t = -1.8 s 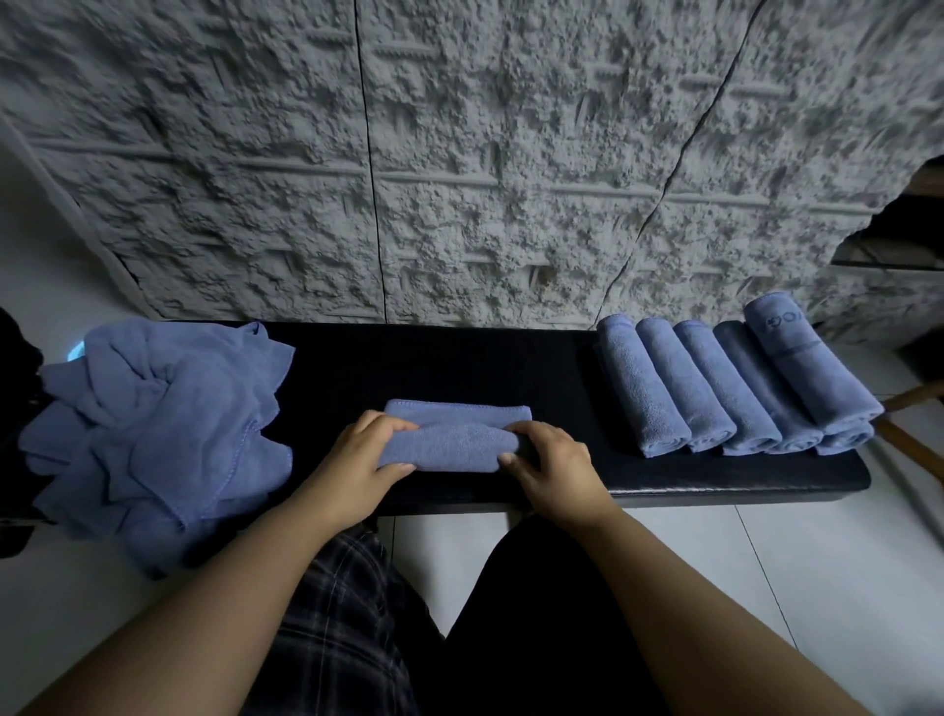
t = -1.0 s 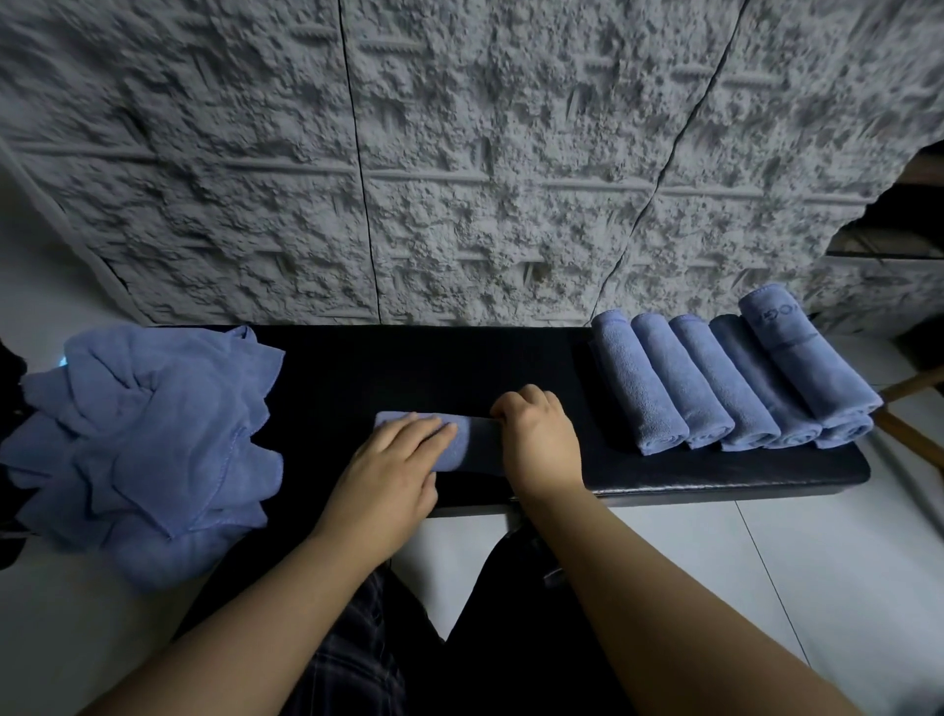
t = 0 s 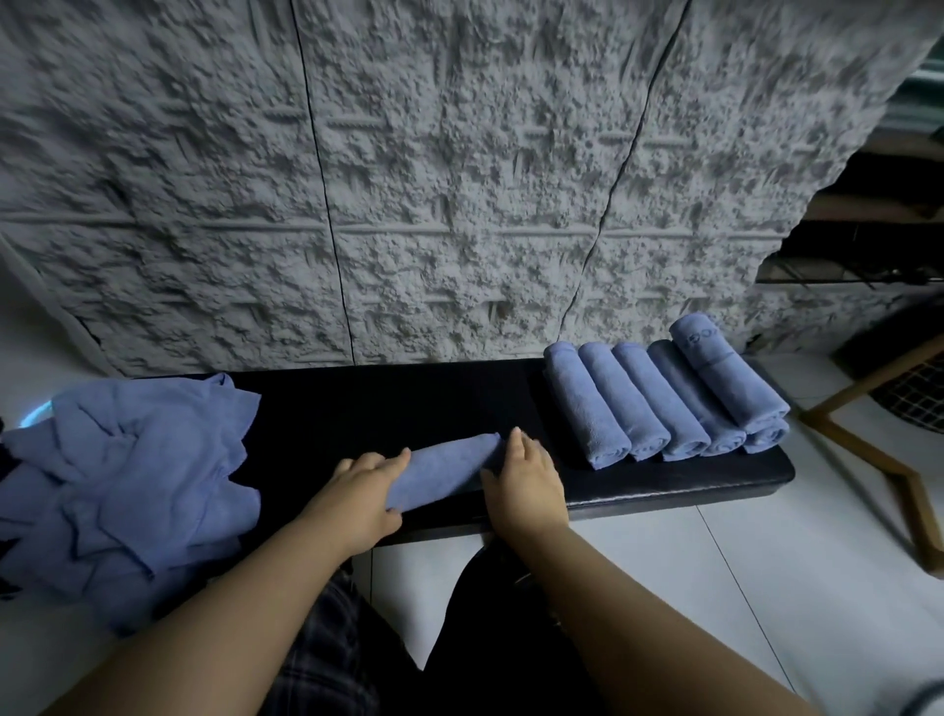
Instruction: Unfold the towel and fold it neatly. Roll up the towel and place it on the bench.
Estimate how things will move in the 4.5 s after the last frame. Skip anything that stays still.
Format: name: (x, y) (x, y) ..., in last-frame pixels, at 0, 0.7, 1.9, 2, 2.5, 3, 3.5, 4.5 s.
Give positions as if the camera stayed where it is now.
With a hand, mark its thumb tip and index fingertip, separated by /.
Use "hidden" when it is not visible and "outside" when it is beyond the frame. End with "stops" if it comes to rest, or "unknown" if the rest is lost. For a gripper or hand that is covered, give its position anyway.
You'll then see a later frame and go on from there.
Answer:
blue towel: (443, 469) (506, 405) (689, 367) (689, 369) (697, 380) stops
blue towel: (147, 475) (147, 475) (147, 475) (147, 475) (147, 475) (147, 475) (167, 460) (251, 492)
left hand: (397, 501)/(408, 437) (517, 509)/(488, 419) (531, 500)/(537, 441) (534, 501)/(538, 440) (509, 502)/(507, 437) (271, 561)/(266, 496) (185, 503)/(172, 484) (408, 558)/(406, 500)
right hand: (487, 460)/(521, 428) (489, 422)/(506, 430) (714, 390)/(708, 389) (715, 395)/(707, 395) (688, 383)/(704, 442) (459, 483)/(497, 431) (452, 516)/(468, 467) (443, 539)/(430, 561)

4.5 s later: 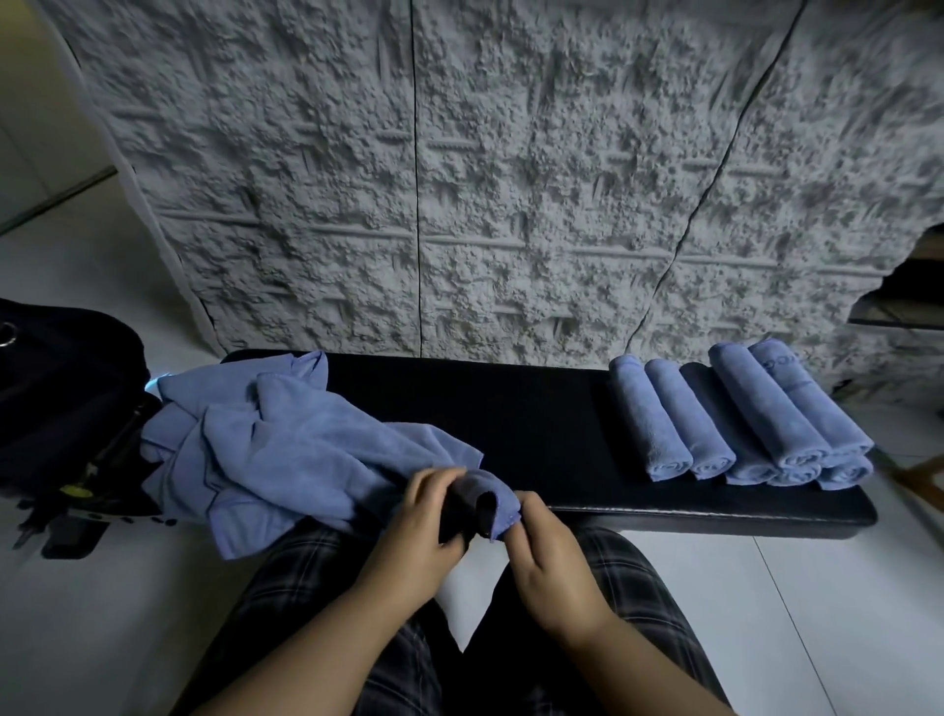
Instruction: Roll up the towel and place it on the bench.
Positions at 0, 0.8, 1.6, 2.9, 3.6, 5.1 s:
blue towel: (332, 458) (357, 457) (378, 478) (465, 475) (508, 481) (502, 533)
left hand: (468, 528)/(472, 474) (383, 475)/(389, 469) (381, 500)/(394, 481) (386, 457)/(388, 464) (479, 489)/(495, 474) (549, 477)/(514, 480)
right hand: (505, 509)/(492, 526) (577, 510)/(567, 464) (552, 490)/(537, 490) (579, 477)/(574, 474) (571, 441)/(565, 480) (531, 481)/(484, 460)

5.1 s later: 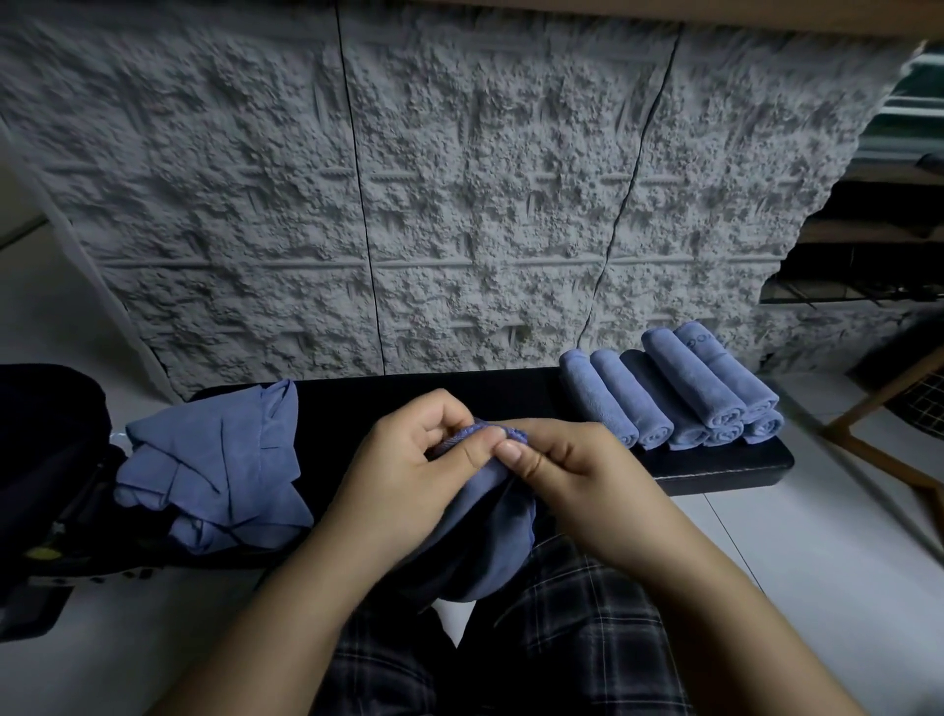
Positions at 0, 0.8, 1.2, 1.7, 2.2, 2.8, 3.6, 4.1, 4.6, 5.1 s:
blue towel: (479, 517) (494, 444) (464, 383) (477, 379) (483, 440) (474, 596) (447, 664) (534, 538) (484, 522) (453, 472)
left hand: (505, 436)/(479, 447) (363, 413)/(306, 385) (258, 250)/(243, 207) (193, 224)/(176, 208) (223, 274)/(204, 285) (462, 354)/(491, 327) (448, 347)/(464, 310) (397, 409)/(377, 404) (360, 417)/(369, 377) (361, 391)/(347, 389)
right hand: (492, 443)/(453, 433) (675, 277)/(644, 299) (702, 228)/(676, 263) (748, 160)/(716, 204) (697, 246)/(691, 264) (512, 256)/(540, 351) (467, 339)/(433, 372) (639, 264)/(634, 330) (602, 302)/(594, 328) (553, 338)/(550, 368)

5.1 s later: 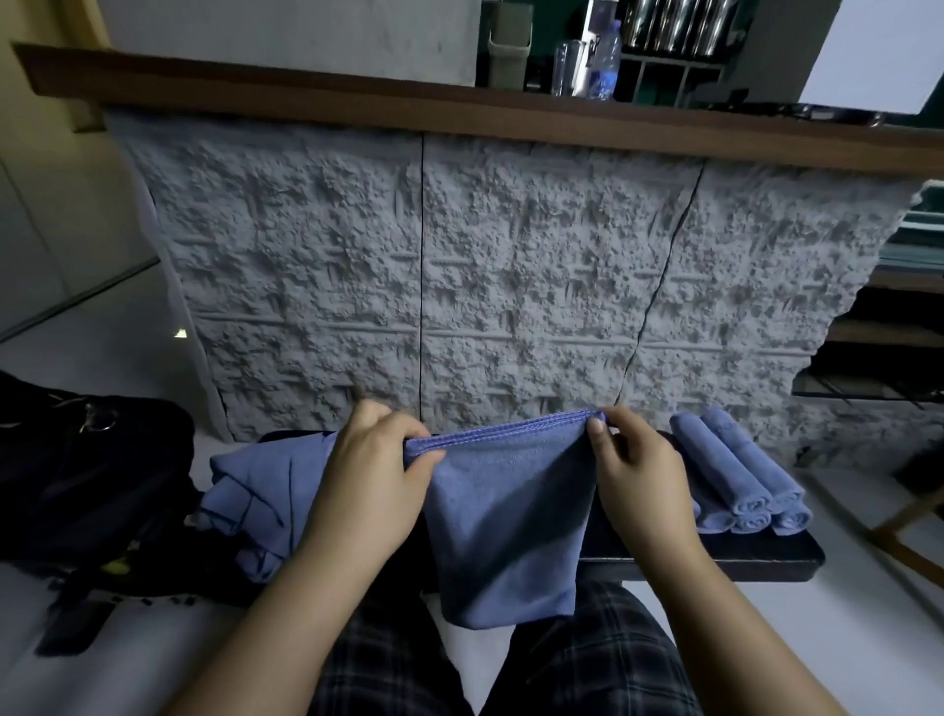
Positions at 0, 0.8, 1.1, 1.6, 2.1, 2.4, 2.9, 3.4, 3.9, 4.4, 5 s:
blue towel: (507, 520) (485, 477) (482, 494) (480, 497) (480, 498) (481, 495) (481, 496) (479, 489) stops
left hand: (435, 446)/(426, 443) (443, 401)/(443, 393) (473, 508)/(470, 447) (444, 618)/(478, 540) (429, 618)/(469, 560) (435, 578)/(453, 560) (425, 596)/(443, 571) (433, 534)/(426, 551) (422, 573)/(445, 553) (434, 556)/(437, 536) (438, 531)/(431, 533)
right hand: (593, 417)/(590, 441) (538, 397)/(530, 402) (500, 476)/(521, 433) (505, 563)/(500, 545) (492, 617)/(491, 554) (498, 581)/(487, 559) (521, 568)/(512, 564) (525, 531)/(526, 533) (537, 567)/(524, 551) (524, 556)/(521, 539) (534, 530)/(530, 530)

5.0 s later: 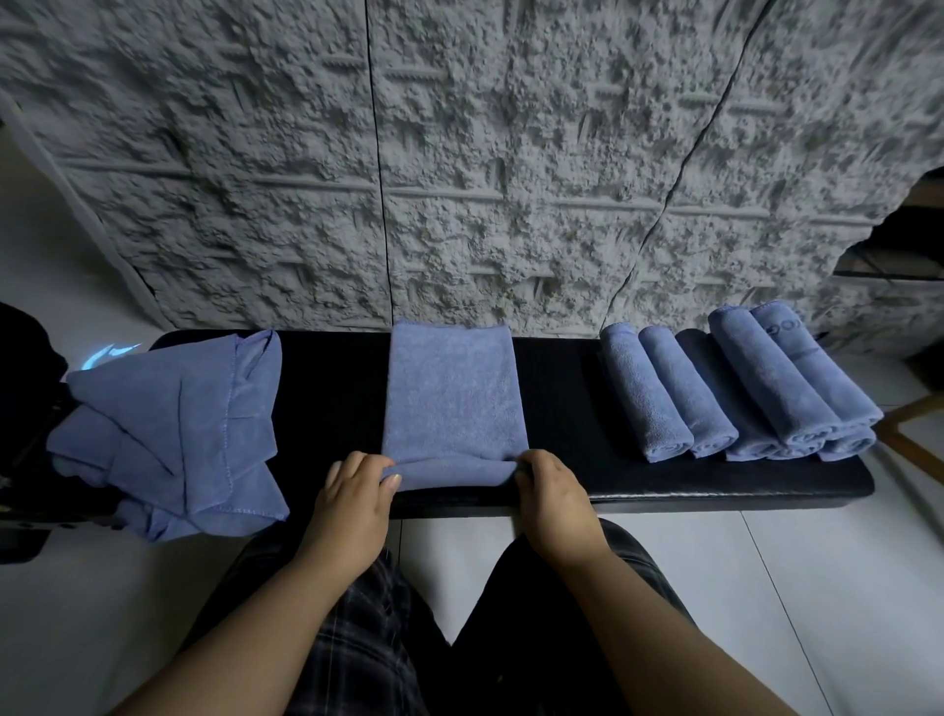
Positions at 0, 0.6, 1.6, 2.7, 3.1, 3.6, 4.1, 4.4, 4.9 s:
blue towel: (453, 409) (457, 419) (460, 426) (461, 421) (461, 430) (465, 450) (463, 443) (464, 439) (463, 458)
left hand: (394, 470)/(387, 467) (385, 479)/(379, 479) (386, 464)/(397, 446) (397, 478)/(408, 443) (400, 468)/(402, 440) (394, 468)/(393, 461) (402, 476)/(420, 462) (404, 479)/(422, 438) (400, 460)/(406, 434)
right hand: (521, 465)/(516, 462) (531, 475)/(529, 471) (522, 464)/(522, 454) (515, 491)/(505, 454) (514, 478)/(513, 453) (523, 466)/(524, 461) (518, 485)/(511, 464) (516, 484)/(512, 443) (511, 469)/(520, 451)

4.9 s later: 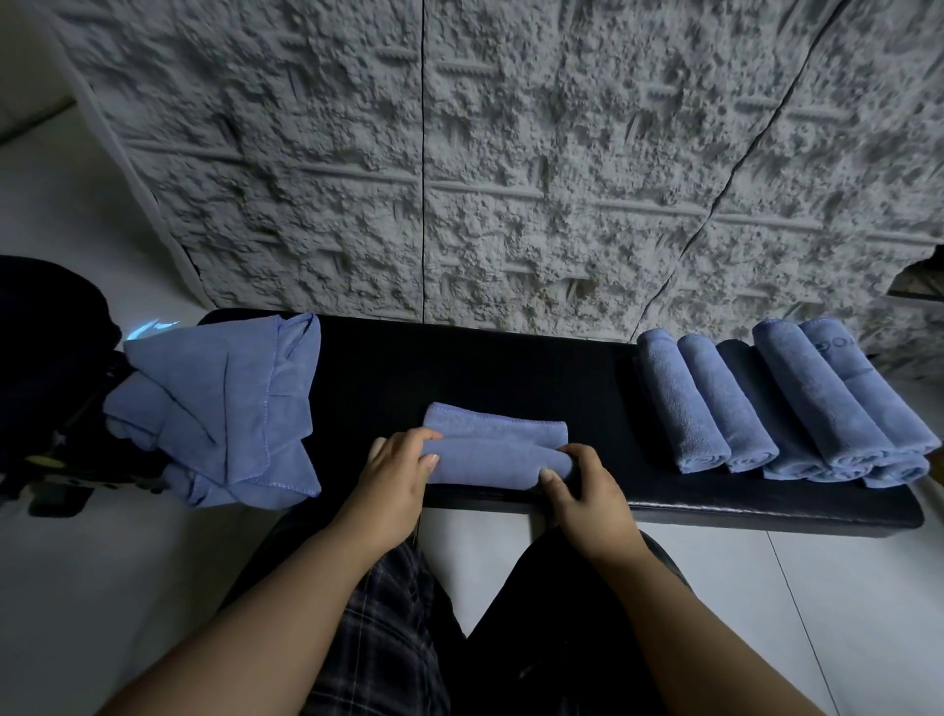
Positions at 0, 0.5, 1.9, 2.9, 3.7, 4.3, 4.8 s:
blue towel: (494, 452) (496, 454) (507, 450) (487, 446) (561, 410) (699, 371) (765, 366)
left hand: (431, 449)/(438, 424) (424, 456)/(437, 454) (493, 460)/(509, 404) (472, 469)/(491, 401) (546, 489)/(518, 411) (625, 471)/(625, 407) (610, 465)/(625, 426)
right hand: (541, 468)/(550, 450) (546, 462)/(563, 440) (543, 430)/(539, 416) (489, 465)/(498, 414) (541, 454)/(532, 444) (694, 410)/(694, 409) (779, 393)/(771, 394)

